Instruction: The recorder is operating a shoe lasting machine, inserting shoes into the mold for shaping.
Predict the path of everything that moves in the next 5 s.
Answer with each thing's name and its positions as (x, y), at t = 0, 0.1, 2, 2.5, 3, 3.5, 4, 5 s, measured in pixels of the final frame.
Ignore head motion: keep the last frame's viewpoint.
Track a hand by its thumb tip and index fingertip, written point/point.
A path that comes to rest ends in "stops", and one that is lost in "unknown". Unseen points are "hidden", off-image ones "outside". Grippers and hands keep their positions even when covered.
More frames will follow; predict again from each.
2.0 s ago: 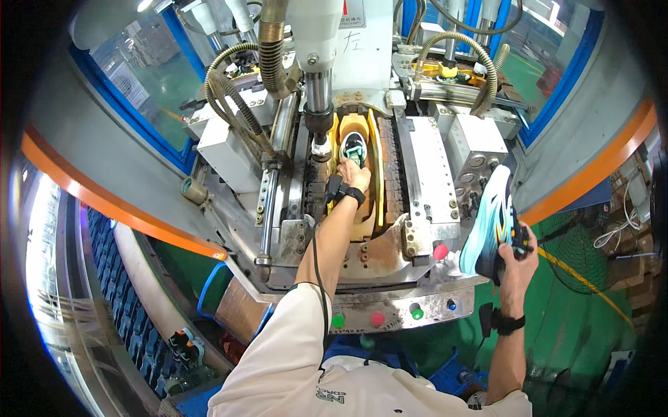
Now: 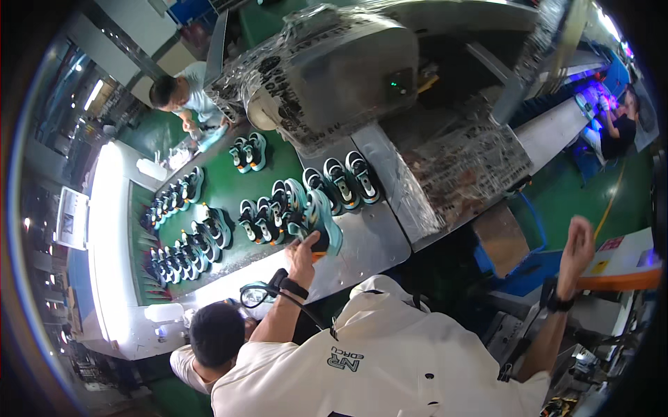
black and turquoise sneaker: (318, 223) (314, 211) (292, 237) (298, 185) hidden hidden hidden hidden
black and turquoise sneaker: hidden hidden hidden (618, 193) (566, 320) outside outside (543, 398)
black and turquoise sneaker: hidden hidden hidden hidden (543, 404) (543, 404) (545, 397) (546, 303)
left hand: (317, 233)/(316, 232) (316, 225)/(315, 224) (313, 269)/(301, 263) (309, 201)/(293, 201) (498, 295)/(511, 266) outside/(536, 408) (534, 398)/(545, 385) (539, 301)/(537, 297)
right hand: (576, 224)/(576, 220) (572, 187)/(572, 183) unknown

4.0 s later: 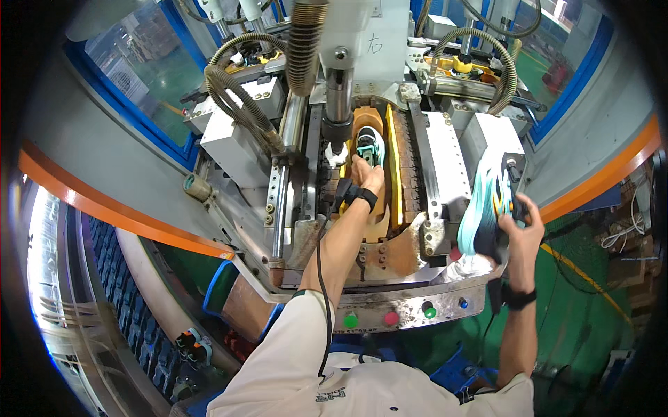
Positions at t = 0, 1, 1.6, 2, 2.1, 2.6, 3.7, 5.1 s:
black and turquoise sneaker: (491, 206) (369, 159) (369, 159) (369, 159) (369, 159) hidden hidden hidden
black and turquoise sneaker: (368, 148) (240, 357) (264, 371) (271, 393) (277, 405) outside outside hidden
left hand: (377, 167)/(355, 160) (241, 377)/(243, 369) (264, 389)/(265, 383) (284, 407)/(283, 401) (290, 414)/(290, 409) outside outside (452, 190)/(424, 174)
right hand: (503, 214)/(513, 193) (365, 137)/(379, 104) (336, 56)/(352, 30) (355, 322)/(349, 312) (355, 317)/(349, 308) unknown

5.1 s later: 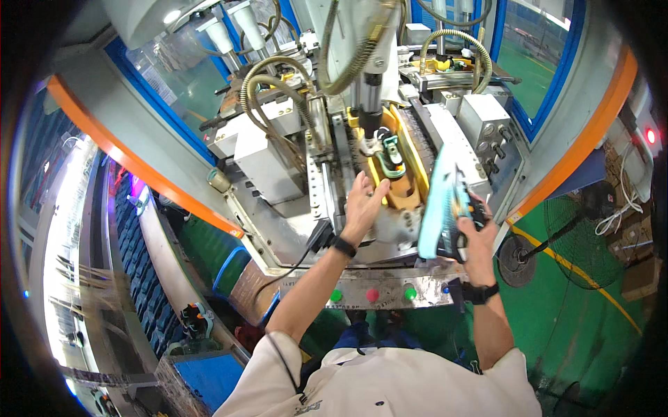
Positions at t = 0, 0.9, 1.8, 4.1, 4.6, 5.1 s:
black and turquoise sneaker: (449, 203) (364, 153) (359, 149) hidden hidden hidden
black and turquoise sneaker: (390, 154) (271, 236) (238, 316) outside outside outside
left hand: (388, 182)/(368, 171) (262, 277)/(264, 260) (241, 345)/(239, 339) outside outside outside
right hand: (461, 220)/(470, 198) (361, 133)/(374, 130) (322, 292)/(321, 285) unknown

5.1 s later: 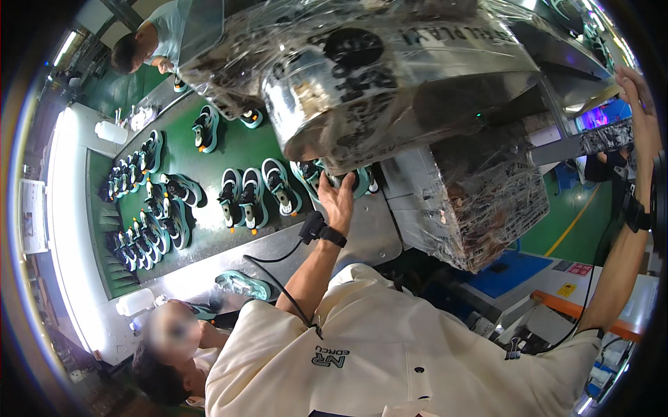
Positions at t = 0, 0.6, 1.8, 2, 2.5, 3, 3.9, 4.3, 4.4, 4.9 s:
black and turquoise sneaker: (342, 177) hidden hidden hidden hidden hidden hidden (353, 155) stops
black and turquoise sneaker: hidden hidden (546, 356) (521, 387) outside outside (504, 394) (504, 394) (504, 394) hidden
black and turquoise sneaker: hidden hidden (504, 399) (504, 399) (503, 398) (497, 396) (467, 335) (372, 307) (339, 281) (285, 190)
left hand: (346, 177)/(332, 169) (368, 197)/(353, 184) (522, 362)/(535, 332) (510, 387)/(520, 373) (496, 401)/(504, 386) (497, 393)/(495, 388) (454, 346)/(451, 337) (367, 317)/(363, 312) (338, 291)/(332, 287) (300, 205)/(284, 200)
right hand: (616, 75)/(606, 61) outside (554, 370)/(568, 354) (509, 416)/(521, 401) outside outside (467, 348)/(470, 347) (477, 336)/(481, 333) (496, 328)/(502, 325) (614, 176)/(618, 170)

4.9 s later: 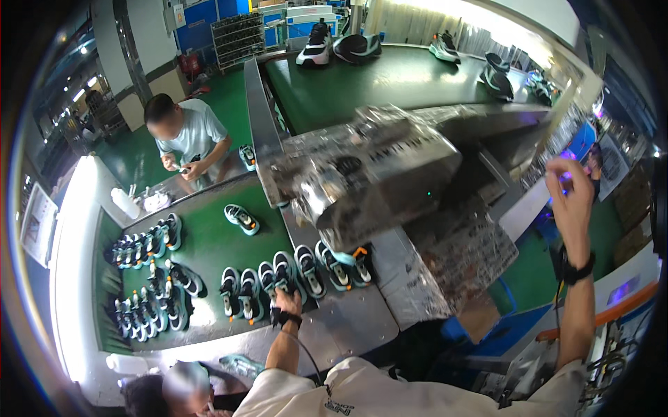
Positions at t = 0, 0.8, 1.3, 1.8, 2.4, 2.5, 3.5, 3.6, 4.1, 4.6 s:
black and turquoise sneaker: hidden hidden hidden hidden hidden outside (518, 369) (498, 371) (402, 385) (279, 278)
black and turquoise sneaker: hidden (396, 48) (537, 142) (536, 416) hidden hidden outside outside outside hidden
left hand: (299, 292)/(284, 287) (313, 284)/(281, 275) (402, 308)/(415, 297) (537, 412)/(537, 416) outside outside (504, 379)/(502, 368) (485, 383)/(483, 377) (403, 402)/(401, 397) (278, 288)/(275, 289)
right hand: (551, 175)/(553, 168) (402, 39)/(401, 28) (604, 124)/(596, 108) outside unknown

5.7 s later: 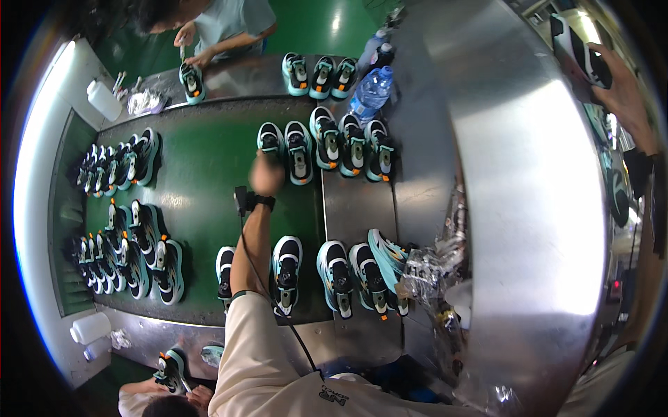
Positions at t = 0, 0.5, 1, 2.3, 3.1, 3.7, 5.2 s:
black and turquoise sneaker: hidden hidden hidden outside outside (354, 407) hidden
black and turquoise sneaker: (269, 144) hidden hidden hidden (285, 182) (285, 182) hidden
black and turquoise sneaker: (579, 57) hidden outside outside outside hidden hidden
left hand: (275, 171)/(255, 151) (409, 366)/(421, 353) outside outside outside (326, 378)/(323, 367) outside/(470, 407)

